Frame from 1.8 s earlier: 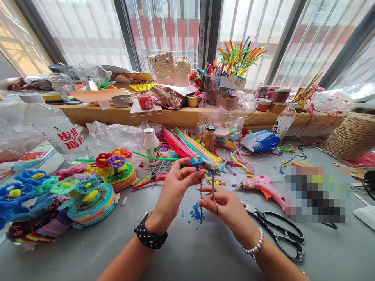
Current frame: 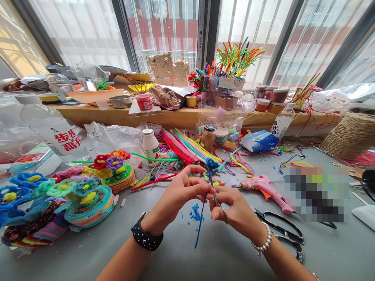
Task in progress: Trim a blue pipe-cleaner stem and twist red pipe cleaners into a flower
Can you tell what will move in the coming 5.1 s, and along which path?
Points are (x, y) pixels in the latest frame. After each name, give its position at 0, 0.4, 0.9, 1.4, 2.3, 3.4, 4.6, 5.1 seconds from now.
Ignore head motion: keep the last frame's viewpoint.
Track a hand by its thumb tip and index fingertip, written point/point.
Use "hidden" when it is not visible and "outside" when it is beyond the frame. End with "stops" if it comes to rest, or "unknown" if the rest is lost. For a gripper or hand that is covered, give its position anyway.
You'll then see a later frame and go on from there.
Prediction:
blue pipe-cleaner flower with stem: (210, 172) (210, 172) (211, 172) (208, 171) (208, 172) (219, 180) (207, 169) (210, 170)
small silver scissors: (215, 197) (214, 195) (213, 195) (212, 194) (213, 198) (236, 186) (212, 204) (212, 203)
left hand: (210, 185)/(206, 173) (211, 185)/(206, 172) (211, 184)/(206, 171) (210, 184)/(206, 171) (209, 184)/(205, 171) (215, 193)/(211, 178) (210, 188)/(204, 173) (210, 190)/(203, 174)
right hand: (209, 215)/(217, 219) (205, 209)/(216, 219) (208, 210)/(214, 221) (203, 207)/(216, 223) (203, 206)/(217, 223) (218, 185)/(217, 191) (207, 218)/(212, 223) (202, 216)/(217, 226)

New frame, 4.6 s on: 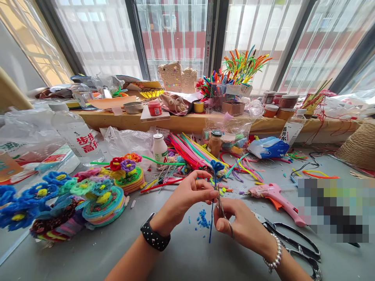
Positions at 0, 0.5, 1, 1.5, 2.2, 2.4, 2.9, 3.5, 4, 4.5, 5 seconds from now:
blue pipe-cleaner flower with stem: (216, 174) (218, 175) (218, 175) (215, 175) (215, 175) (215, 175) (214, 176) (217, 175) (203, 163) (195, 159) (190, 159)
small silver scissors: (221, 209) (221, 208) (221, 205) (222, 209) (221, 208) (221, 209) (221, 209) (223, 209) (233, 200) (215, 219) (210, 215)
left hand: (219, 193)/(212, 178) (219, 195)/(212, 179) (219, 195)/(215, 198) (219, 196)/(214, 199) (219, 195)/(213, 199) (219, 196)/(213, 199) (220, 197)/(214, 201) (220, 195)/(215, 199) (209, 178)/(208, 178) (199, 171)/(198, 168) (196, 169)/(196, 166)
right hand: (217, 223)/(220, 229) (212, 221)/(226, 232) (211, 218)/(229, 225) (217, 224)/(230, 227) (213, 219)/(224, 236) (211, 219)/(224, 237) (211, 220)/(225, 239) (220, 222)/(225, 235) (214, 208)/(216, 225) (225, 244)/(208, 249) (210, 246)/(215, 254)

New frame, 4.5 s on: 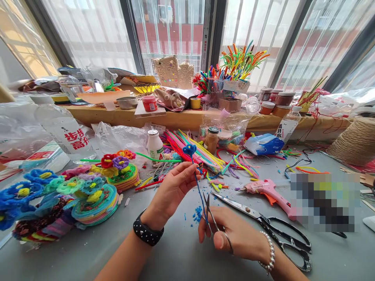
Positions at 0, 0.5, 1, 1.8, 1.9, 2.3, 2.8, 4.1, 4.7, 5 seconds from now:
blue pipe-cleaner flower with stem: (191, 156) (186, 156) (183, 155) (186, 158) (188, 158) (187, 159) (186, 158) (218, 198) (201, 168) (196, 165)
small silver scissors: (210, 216) (206, 213) (209, 208) (206, 212) (205, 212) (205, 211) (205, 212) (230, 205) (230, 198) (218, 202)
left hand: (195, 169)/(194, 166) (192, 167)/(192, 164) (190, 165)/(190, 163) (193, 167)/(191, 165) (195, 169)/(193, 166) (194, 169)/(192, 167) (194, 168)/(192, 166) (217, 199)/(219, 204) (206, 177)/(207, 180) (202, 171)/(202, 180)
right hand: (221, 242)/(203, 247) (205, 244)/(211, 251) (212, 228)/(206, 243) (210, 230)/(211, 253) (212, 232)/(209, 254) (206, 234)/(209, 254) (200, 231)/(208, 250) (207, 205)/(207, 212) (206, 204)/(207, 213) (216, 221)/(206, 237)

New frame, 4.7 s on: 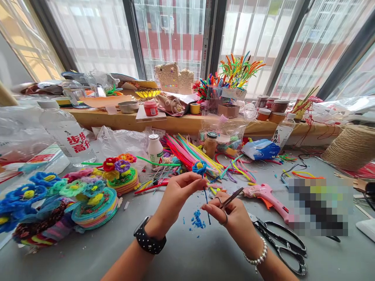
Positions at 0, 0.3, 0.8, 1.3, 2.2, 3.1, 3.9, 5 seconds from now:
blue pipe-cleaner flower with stem: (200, 172) (195, 169) (200, 174) (198, 173) (203, 177) (167, 158) (163, 175) (166, 165)
small silver scissors: (228, 201) (216, 205) (207, 216) (205, 215) (205, 216) (220, 201) (216, 201) (215, 206)
left hand: (205, 180)/(205, 183) (201, 175)/(201, 183) (205, 180)/(203, 187) (203, 179)/(203, 184) (207, 182)/(204, 189) (167, 165)/(169, 161) (157, 174)/(161, 175) (164, 169)/(163, 169)
right hand: (204, 207)/(206, 217) (214, 223)/(204, 240) (214, 250)/(201, 255) (201, 240)/(201, 256) (203, 248)/(206, 254) (208, 205)/(212, 227) (205, 209)/(211, 228) (203, 210)/(210, 229)

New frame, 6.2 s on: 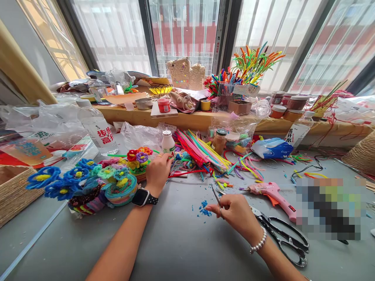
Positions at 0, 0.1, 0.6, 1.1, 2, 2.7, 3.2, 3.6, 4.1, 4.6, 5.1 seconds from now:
small silver scissors: (217, 199) (217, 199) (222, 192) (220, 194) (219, 198) stops
left hand: (173, 159)/(171, 157) (172, 158)/(171, 157) (168, 156)/(167, 156) (169, 157)/(169, 156) (183, 164)/(184, 156) (204, 171)/(204, 159) (214, 168)/(217, 169) (210, 171)/(213, 172) (210, 171)/(213, 173) (210, 172)/(213, 173) (211, 171)/(216, 165)
right hand: (206, 206)/(219, 219) (207, 206)/(221, 218) (221, 199)/(223, 209) (226, 199)/(224, 203) (217, 157)/(219, 158) (217, 153)/(217, 154) (216, 156)/(216, 156) (218, 156)/(218, 155) (220, 155)/(220, 155) (221, 155)/(221, 156) (218, 152)/(218, 153)

